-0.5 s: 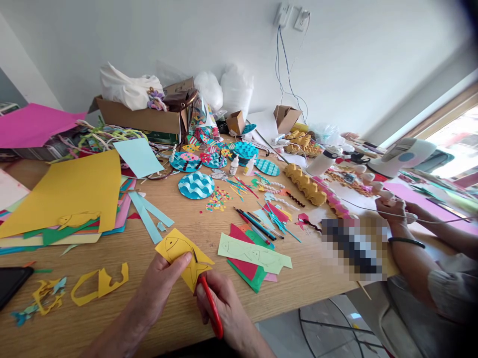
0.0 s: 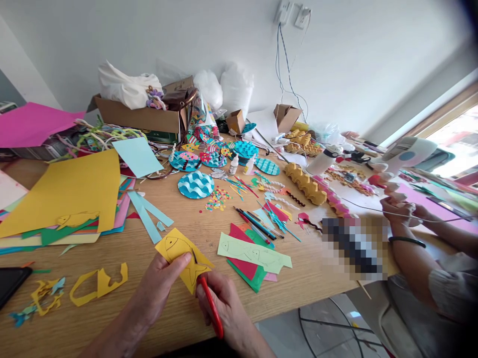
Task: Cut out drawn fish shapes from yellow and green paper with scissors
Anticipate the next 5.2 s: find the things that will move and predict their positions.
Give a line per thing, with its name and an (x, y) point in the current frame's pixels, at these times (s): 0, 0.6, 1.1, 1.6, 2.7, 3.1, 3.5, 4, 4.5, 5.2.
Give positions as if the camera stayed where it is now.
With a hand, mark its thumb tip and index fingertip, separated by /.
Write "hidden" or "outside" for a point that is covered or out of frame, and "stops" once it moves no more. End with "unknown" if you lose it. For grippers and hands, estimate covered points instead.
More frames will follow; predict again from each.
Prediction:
yellow paper with drawn fish: (182, 257) (182, 258) (182, 260) (181, 262) (178, 263) (180, 269) stops

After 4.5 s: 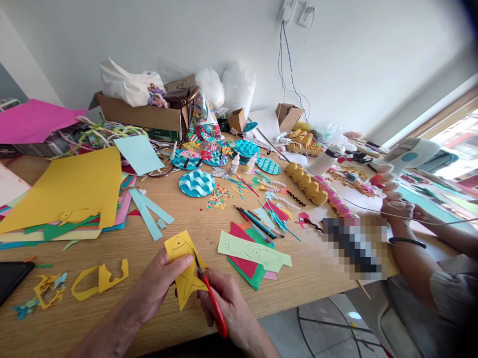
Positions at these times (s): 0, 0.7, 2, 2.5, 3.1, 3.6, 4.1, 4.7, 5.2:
yellow paper with drawn fish: (184, 266) (183, 267) (182, 270) (180, 271) (181, 273) (182, 276) (182, 275) (181, 280) (180, 280)
left hand: (200, 255)/(202, 254) (196, 252)/(196, 253) (199, 254)/(192, 259) (193, 250)/(190, 255) (195, 255)/(188, 261) (195, 254)/(190, 261) (195, 252)/(192, 258) (196, 253)/(192, 260) (194, 251)/(188, 258)

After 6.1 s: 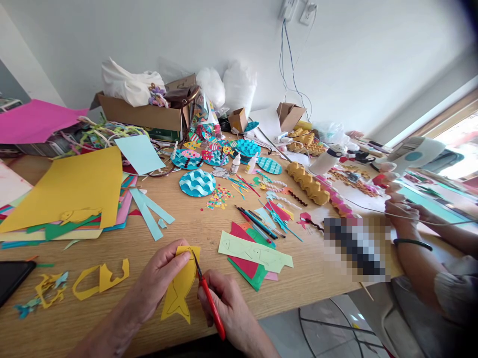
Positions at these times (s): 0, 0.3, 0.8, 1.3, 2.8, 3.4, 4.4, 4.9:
red-handled scissors: (205, 287) (206, 287) (207, 289) (207, 289) (205, 283) (210, 266) (225, 265) (220, 263)
yellow paper with drawn fish: (180, 282) (179, 284) (179, 285) (179, 286) (171, 285) (192, 283) (206, 279) (201, 280)
long pointed yellow paper offcut: hidden hidden hidden hidden (192, 252) (192, 252) (180, 255) (82, 311)
left hand: (192, 252)/(185, 264) (192, 252)/(186, 265) (193, 253)/(184, 268) (195, 253)/(186, 269) (182, 251)/(175, 264) (199, 261)/(198, 273) (177, 235)/(179, 244) (106, 259)/(116, 244)
right hand: (194, 286)/(207, 305) (195, 285)/(210, 305) (194, 287)/(207, 307) (196, 285)/(209, 306) (192, 275)/(201, 299) (192, 286)/(204, 274) (208, 277)/(211, 267) (204, 278)/(213, 272)

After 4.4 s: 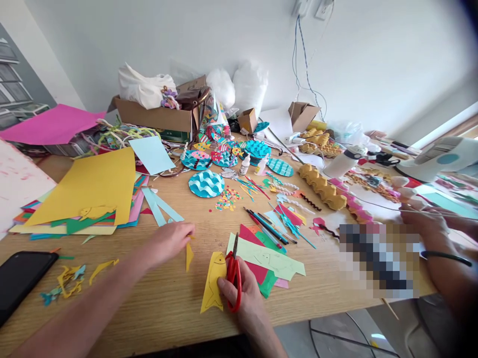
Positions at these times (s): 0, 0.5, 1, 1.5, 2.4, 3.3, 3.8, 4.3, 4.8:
red-handled scissors: (234, 268) (228, 267) (221, 256) (226, 239) (228, 232) (206, 273) (205, 272) (206, 274) (206, 276)
yellow paper with drawn fish: (214, 281) (209, 283) (199, 264) (205, 259) (177, 240) (158, 236) (161, 237) stops
long pointed yellow paper offcut: (189, 256) (97, 305) stops
left hand: (186, 235)/(187, 244) (119, 256)/(129, 241) (207, 252)/(206, 260) (203, 252)/(196, 263) (203, 239)/(199, 250) (194, 231)/(193, 235) (197, 232)/(196, 237) (199, 233)/(196, 236) (198, 236)/(196, 238)
right hand: (216, 280)/(219, 270) (212, 280)/(221, 275) (202, 265)/(214, 259) (220, 248)/(225, 244) (208, 236)/(217, 231) (196, 268)/(205, 284) (196, 268)/(204, 284) (196, 268)/(205, 286) (196, 271)/(206, 291)

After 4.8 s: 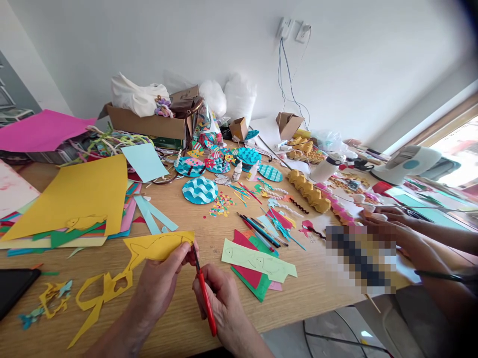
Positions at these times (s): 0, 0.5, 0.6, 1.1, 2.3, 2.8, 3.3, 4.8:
red-handled scissors: (202, 283) (203, 288) (203, 289) (204, 291) (206, 296) (206, 291) (208, 288) (210, 286)
yellow paper with drawn fish: (158, 247) (156, 244) (156, 244) (157, 245) (163, 237) (162, 240) (168, 245) (173, 257)
left hand: (195, 243)/(192, 245) (193, 245)/(194, 251) (193, 246)/(194, 252) (195, 247)/(194, 252) (192, 253)/(196, 260) (195, 247)/(189, 251) (201, 245)/(196, 251) (199, 247)/(199, 251)
right hand: (192, 278)/(203, 298) (193, 284)/(204, 303) (192, 286)/(203, 304) (189, 283)/(203, 304) (198, 291)/(213, 308) (192, 287)/(208, 309) (201, 283)/(201, 304) (203, 275)/(203, 300)

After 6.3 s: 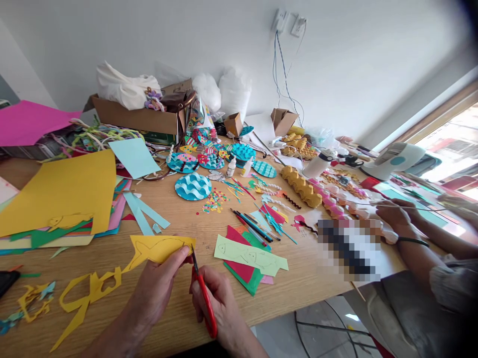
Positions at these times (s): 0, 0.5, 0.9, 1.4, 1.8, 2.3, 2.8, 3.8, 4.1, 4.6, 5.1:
yellow paper with drawn fish: (159, 249) (159, 243) (159, 239) (160, 239) (161, 239) (161, 238) (163, 239) (165, 238) (165, 238) (167, 241) (168, 243)
left hand: (192, 245)/(190, 250) (191, 245)/(189, 251) (189, 245)/(187, 251) (183, 246)/(181, 249) (182, 249)/(182, 253) (181, 248)/(181, 250) (183, 250)/(184, 250) (183, 251)/(182, 247) (181, 248)/(178, 250) (183, 250)/(180, 249) (185, 251)/(184, 250)
right hand: (190, 276)/(197, 301) (188, 278)/(198, 303) (187, 278)/(198, 303) (186, 282)/(197, 304) (183, 284)/(197, 305) stops

